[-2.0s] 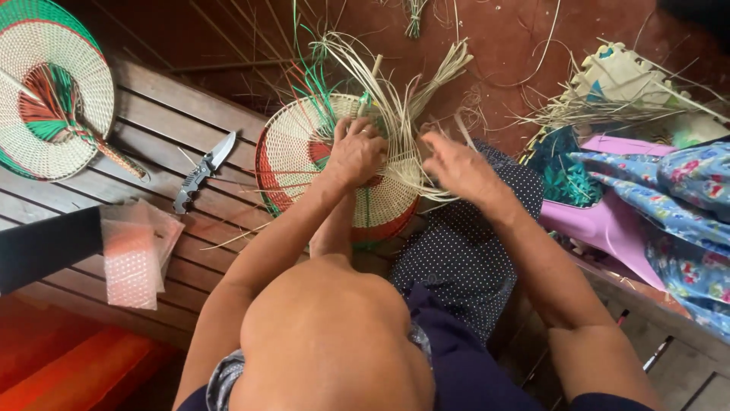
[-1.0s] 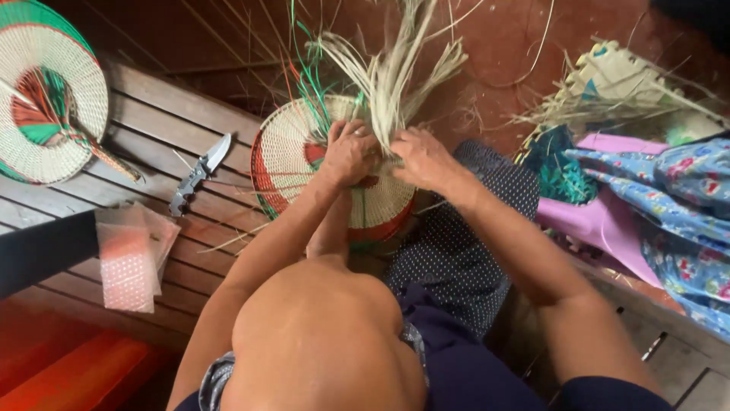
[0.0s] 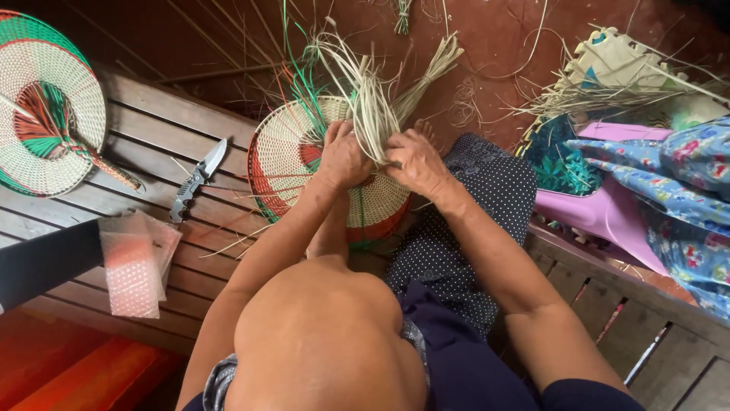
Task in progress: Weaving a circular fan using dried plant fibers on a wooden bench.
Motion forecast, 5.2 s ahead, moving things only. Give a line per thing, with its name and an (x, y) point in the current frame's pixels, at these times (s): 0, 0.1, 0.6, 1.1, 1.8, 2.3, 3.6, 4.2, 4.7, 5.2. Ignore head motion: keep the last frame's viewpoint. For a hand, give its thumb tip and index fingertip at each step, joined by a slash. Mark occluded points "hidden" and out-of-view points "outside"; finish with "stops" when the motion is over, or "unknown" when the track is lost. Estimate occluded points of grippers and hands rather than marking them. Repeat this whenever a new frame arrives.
left hand: (372, 152)/(368, 147) (373, 158)/(373, 150) (378, 153)/(372, 150) (383, 156)/(376, 151) (383, 157)/(375, 151) (382, 157)/(374, 154) (387, 154)/(378, 150) (381, 149)/(375, 146) (380, 149)/(372, 150) (386, 152)/(371, 154)
right hand: (379, 170)/(392, 167) (379, 165)/(394, 162) (379, 158)/(394, 156) (374, 141)/(396, 140) (381, 137)/(392, 136) (391, 161)/(403, 158) (387, 140)/(394, 140) (389, 152)/(396, 153) (392, 155)/(400, 155) (397, 156)/(406, 158)

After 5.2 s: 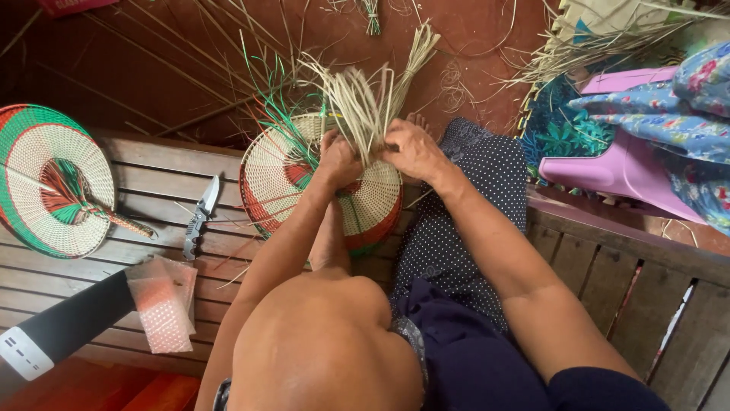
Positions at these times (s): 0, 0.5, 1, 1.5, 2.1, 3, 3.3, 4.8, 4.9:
right hand: (376, 159)/(385, 159) (374, 156)/(379, 156) (373, 142)/(380, 142) (385, 163)/(387, 159) (381, 151)/(379, 151) (378, 150)/(385, 150) (383, 148)/(386, 146) stops

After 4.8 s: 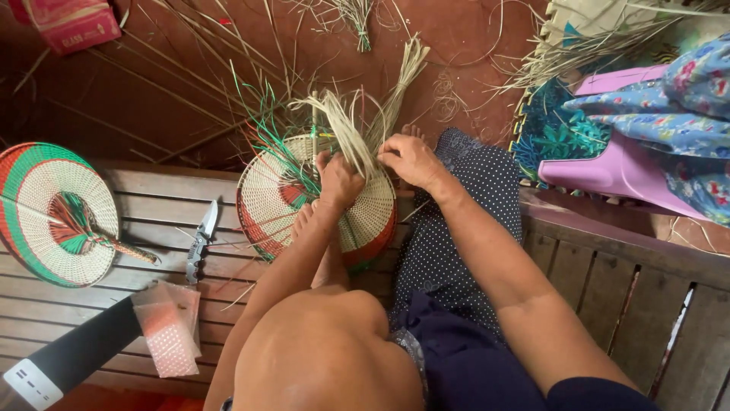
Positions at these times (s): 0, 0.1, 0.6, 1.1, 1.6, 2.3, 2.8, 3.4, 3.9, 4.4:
left hand: (368, 168)/(359, 173) (363, 168)/(356, 173) (368, 167)/(356, 177) (363, 167)/(355, 169) (367, 165)/(357, 167) (367, 166)/(358, 159) (335, 135)/(336, 143) (306, 74)/(251, 51) (390, 196)/(379, 159) (401, 241)/(406, 215)
right hand: (378, 161)/(379, 160) (377, 162)/(380, 162) (377, 166)/(378, 166) (351, 133)/(348, 131) (376, 159)/(369, 155) (342, 183)/(359, 174) (375, 131)/(368, 144) (391, 170)/(406, 116) (380, 161)/(374, 158) (446, 37)/(457, 17)

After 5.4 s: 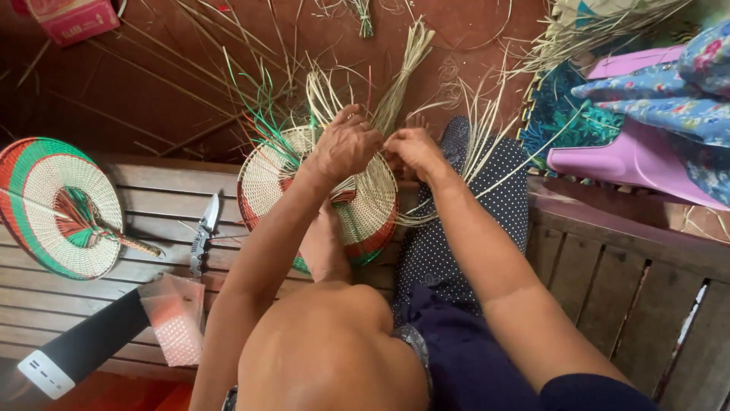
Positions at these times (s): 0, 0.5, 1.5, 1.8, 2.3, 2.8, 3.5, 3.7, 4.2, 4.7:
left hand: (378, 148)/(375, 145) (386, 137)/(369, 152) (388, 142)/(369, 151) (386, 135)/(362, 151) (388, 142)/(380, 144) (382, 135)/(364, 154) (398, 139)/(400, 138) (395, 130)/(395, 143) (373, 138)/(364, 141) (381, 143)/(374, 152)
right hand: (391, 147)/(386, 145) (384, 157)/(379, 153) (374, 146)/(410, 120) (379, 157)/(378, 147) (373, 161)/(373, 150) (381, 146)/(393, 135) (378, 154)/(379, 147) (371, 143)/(373, 137) (375, 151)/(372, 144) (374, 156)/(369, 149)

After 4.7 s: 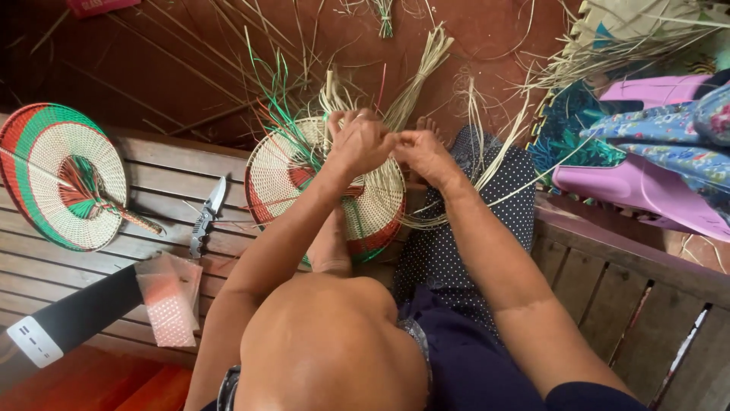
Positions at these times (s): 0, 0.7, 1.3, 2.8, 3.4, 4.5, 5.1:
left hand: (397, 141)/(388, 149) (402, 133)/(374, 147) (397, 138)/(372, 149) (361, 171)/(361, 169) (362, 170)/(365, 167) (344, 152)/(353, 146) (359, 165)/(352, 151)
right hand: (389, 152)/(384, 145) (388, 142)/(391, 146) (391, 149)/(389, 144) (376, 159)/(377, 133) (352, 168)/(359, 143) (360, 161)/(377, 130) (359, 164)/(375, 132)

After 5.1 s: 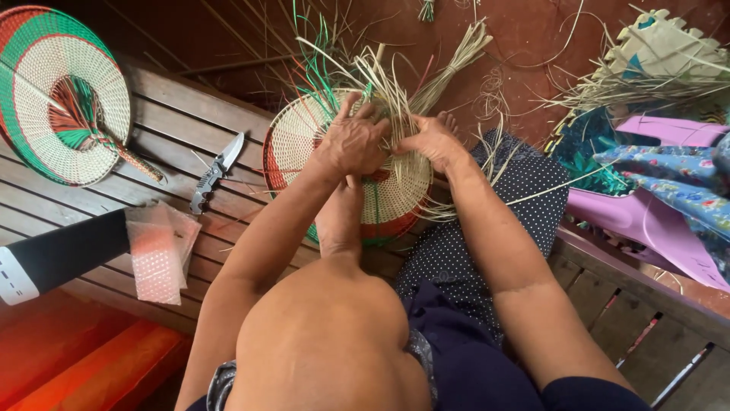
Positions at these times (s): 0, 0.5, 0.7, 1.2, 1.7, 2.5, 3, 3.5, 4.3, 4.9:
left hand: (388, 152)/(383, 136) (387, 154)/(379, 147) (389, 152)/(381, 149) (320, 180)/(311, 180) (298, 215)/(291, 219) (381, 153)/(375, 152) (359, 166)/(358, 163) (312, 193)/(318, 184) (386, 149)/(382, 134) (386, 150)/(383, 141)
right hand: (386, 150)/(404, 120) (387, 155)/(396, 133) (389, 158)/(391, 132) (414, 142)/(419, 132) (413, 140)/(415, 133) (413, 139)/(416, 131) (412, 139)/(416, 131) (411, 141)/(415, 131) (415, 196)/(395, 159) (404, 162)/(404, 152)

